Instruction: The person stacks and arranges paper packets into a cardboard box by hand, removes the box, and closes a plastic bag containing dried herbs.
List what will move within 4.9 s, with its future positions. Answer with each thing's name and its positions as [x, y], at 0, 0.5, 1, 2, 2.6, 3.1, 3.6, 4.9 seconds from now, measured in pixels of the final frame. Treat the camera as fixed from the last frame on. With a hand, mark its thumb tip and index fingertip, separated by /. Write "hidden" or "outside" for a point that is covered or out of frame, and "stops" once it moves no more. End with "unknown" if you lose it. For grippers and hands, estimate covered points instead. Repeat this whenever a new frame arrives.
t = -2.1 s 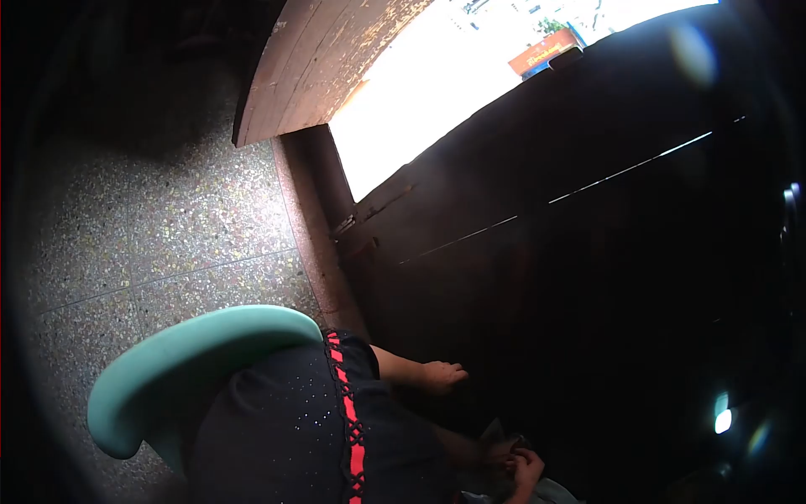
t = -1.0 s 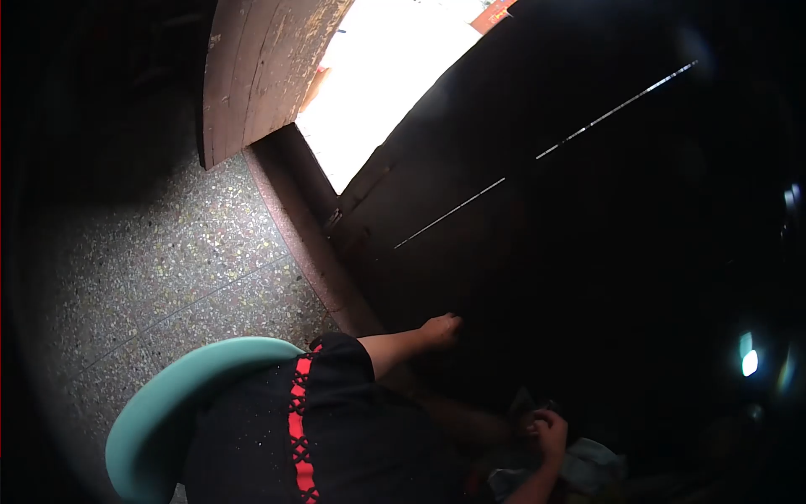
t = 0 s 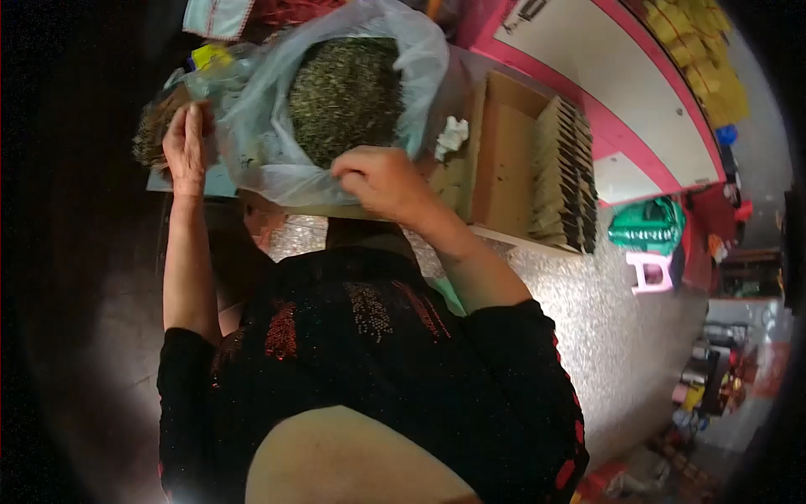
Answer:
bunch of brown paper packets: [562, 227] [562, 227] [562, 227] [559, 215] [538, 131] [355, 50] [360, 44] [313, 55]
left hand: [194, 107]/[206, 106] [197, 94]/[207, 90] [203, 96]/[213, 93] [208, 97]/[216, 95] [216, 95]/[213, 85] [317, 85]/[276, 31] [352, 43]/outside [311, 18]/[316, 14]
right hand: [350, 178]/[342, 170] [578, 205]/[586, 202] [551, 205]/[564, 199] [569, 198]/[573, 207] [548, 90]/[550, 98] [370, 26]/[348, 28] [360, 28]/[348, 29] [556, 166]/[578, 158]

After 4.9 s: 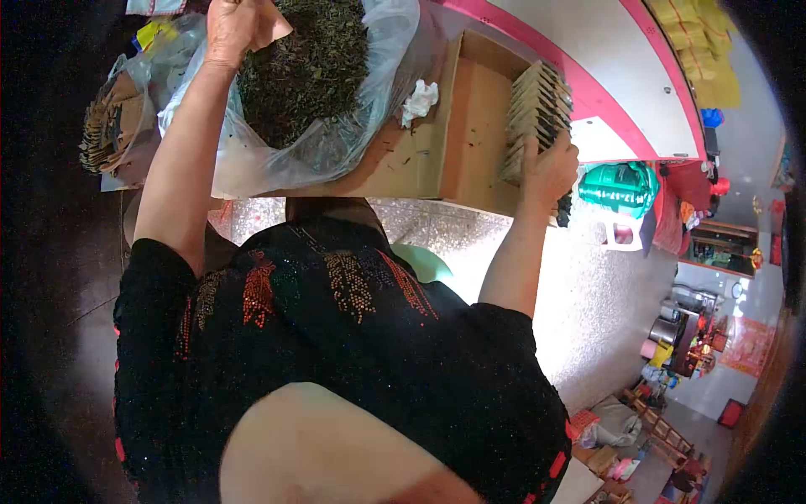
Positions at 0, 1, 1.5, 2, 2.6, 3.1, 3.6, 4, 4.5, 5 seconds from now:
bunch of brown paper packets: [262, 20] [266, 19] [265, 18] [258, 12] [297, 5] [309, 3] [307, 2] [284, 1] outside outside
bunch of brown paper packets: [529, 164] [525, 167] [537, 156] [351, 15] [321, 8] hidden hidden hidden hidden hidden
left hand: outside outside outside outside [295, 11]/outside [310, 6]/outside outside outside outside outside
right hand: [535, 138]/[560, 133] [539, 139]/[543, 143] [559, 119]/[563, 120] outside outside outside outside outside [273, 32]/outside outside

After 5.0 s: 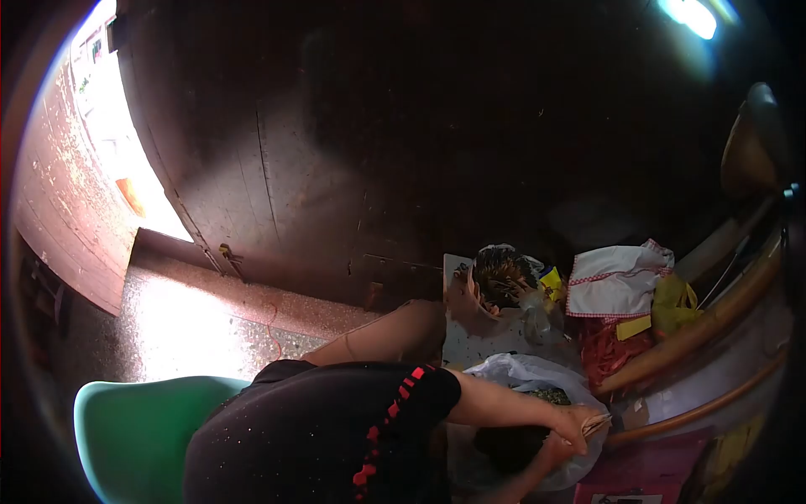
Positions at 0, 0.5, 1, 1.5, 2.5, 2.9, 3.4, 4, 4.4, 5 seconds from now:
bunch of brown paper packets: [589, 426] [582, 418] [581, 413] [588, 414] [572, 414] [570, 404] [570, 402] [572, 405] [573, 406] [562, 423]
bunch of brown paper packets: hidden hidden hidden hidden hidden outside outside outside outside [586, 488]
left hand: [589, 439]/[601, 423] [590, 429]/[601, 415] [585, 425]/[594, 416] [584, 424]/[592, 418] [573, 417]/[580, 418] [572, 416]/[582, 409] [577, 414]/[578, 408] [578, 416]/[580, 410] [577, 419]/[583, 411] [559, 447]/[569, 431]
right hand: [576, 419]/[586, 418] [569, 430]/[597, 424] [579, 438]/[592, 424] [587, 433]/[597, 421] [587, 401]/[593, 395] [573, 471]/[591, 469] outside outside outside [611, 491]/[603, 495]

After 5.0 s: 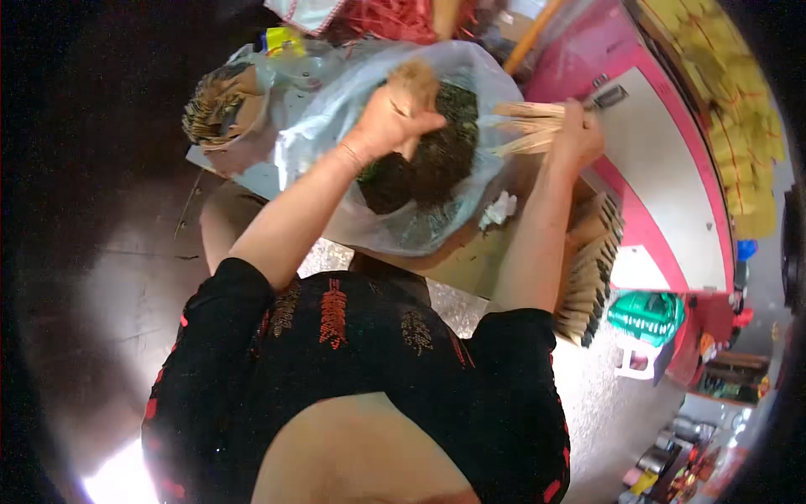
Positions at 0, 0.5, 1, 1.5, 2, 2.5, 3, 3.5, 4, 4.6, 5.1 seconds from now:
bunch of brown paper packets: [411, 103] [393, 92] [450, 55] [420, 49] [397, 70] [394, 73] [396, 74] [401, 76] [436, 99] [388, 89] [427, 79]
bunch of brown paper packets: [534, 129] [438, 105] [434, 78] hidden hidden hidden hidden hidden hidden hidden hidden
bunch of brown paper packets: hidden [593, 219] [593, 219] [593, 219] [593, 219] [593, 219] [593, 219] [591, 217] [557, 128] [434, 102] [422, 100]
left hand: [441, 124]/[432, 100] [409, 109]/[406, 75] [449, 60]/[438, 42] [454, 63]/[445, 31] [410, 63]/[413, 56] [410, 71]/[414, 51] [413, 73]/[411, 51] [423, 72]/[417, 54] [458, 127]/[449, 84] [411, 102]/[407, 60] [426, 81]/[428, 53]
right hand: [571, 104]/[569, 114] [459, 76]/[456, 78] [433, 96]/[467, 47] [436, 79]/[458, 54] [456, 113]/[469, 89] [591, 196]/[615, 196] [592, 201]/[607, 200] [592, 192]/[600, 197] [599, 115]/[592, 121] [451, 77]/[443, 74] [453, 77]/[454, 68]

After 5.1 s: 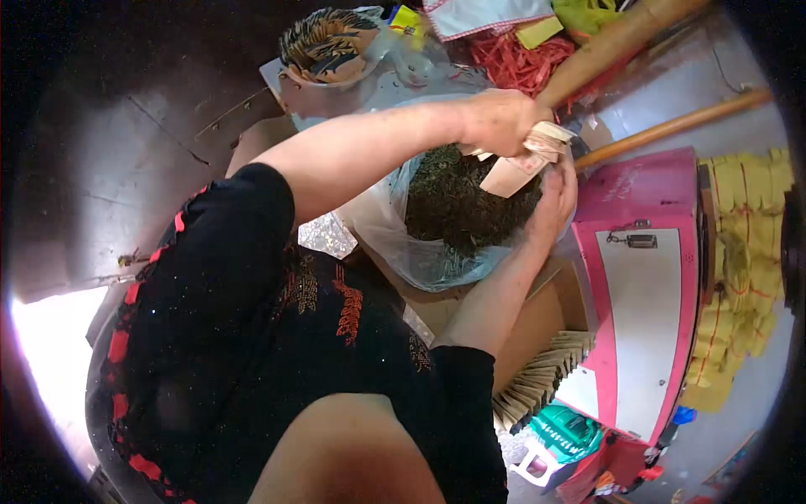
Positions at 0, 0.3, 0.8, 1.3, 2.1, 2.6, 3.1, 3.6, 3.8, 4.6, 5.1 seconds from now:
bunch of brown paper packets: [526, 151] [552, 154] [521, 155] [508, 152] [499, 139] [504, 144] [486, 125] [464, 111] [480, 113] [489, 126] [486, 133]
left hand: [528, 155]/[543, 133] [552, 159]/[569, 139] [534, 167]/[544, 142] [531, 159]/[534, 145] [513, 148]/[524, 130] [527, 169]/[531, 155] [515, 132]/[523, 129] [474, 120]/[488, 110] [490, 127]/[501, 108] [501, 140]/[510, 123] [499, 148]/[507, 132]
right hand: [547, 164]/[549, 155] [542, 160]/[553, 146] [559, 150]/[548, 132] [534, 137]/[534, 136] [521, 135]/[525, 138] [516, 133]/[529, 121] [485, 140]/[531, 107] [539, 286]/[556, 276] [555, 392]/[559, 390] [527, 401]/[530, 409] [537, 397]/[530, 410]

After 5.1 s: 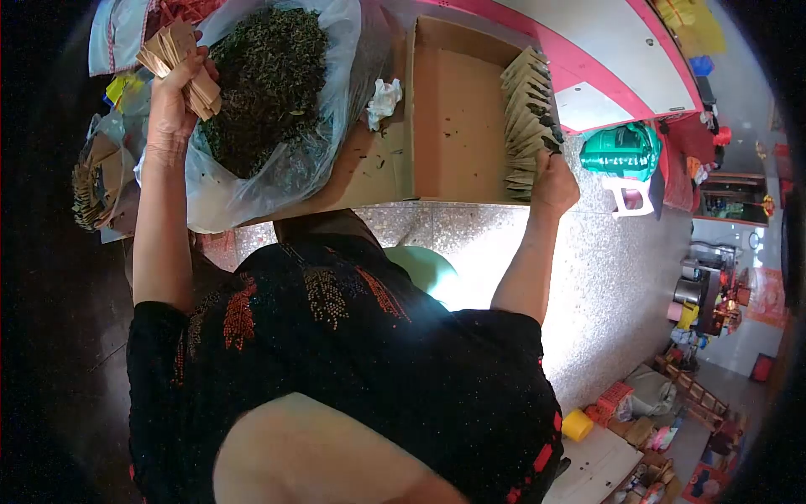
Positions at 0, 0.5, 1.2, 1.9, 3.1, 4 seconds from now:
bunch of brown paper packets: [183, 69] [186, 71] [199, 35] [209, 38] [196, 42] [179, 73]
left hand: [197, 61]/[201, 42] [199, 63]/[201, 42] [202, 69]/[186, 55] [183, 51]/[173, 34] [204, 51]/[191, 25] [191, 61]/[188, 38]
right hand: [541, 151]/[549, 169] [566, 147]/[569, 168] [221, 45]/[221, 20] [229, 21]/[232, 4] [221, 22]/[238, 10] [532, 122]/[556, 109]

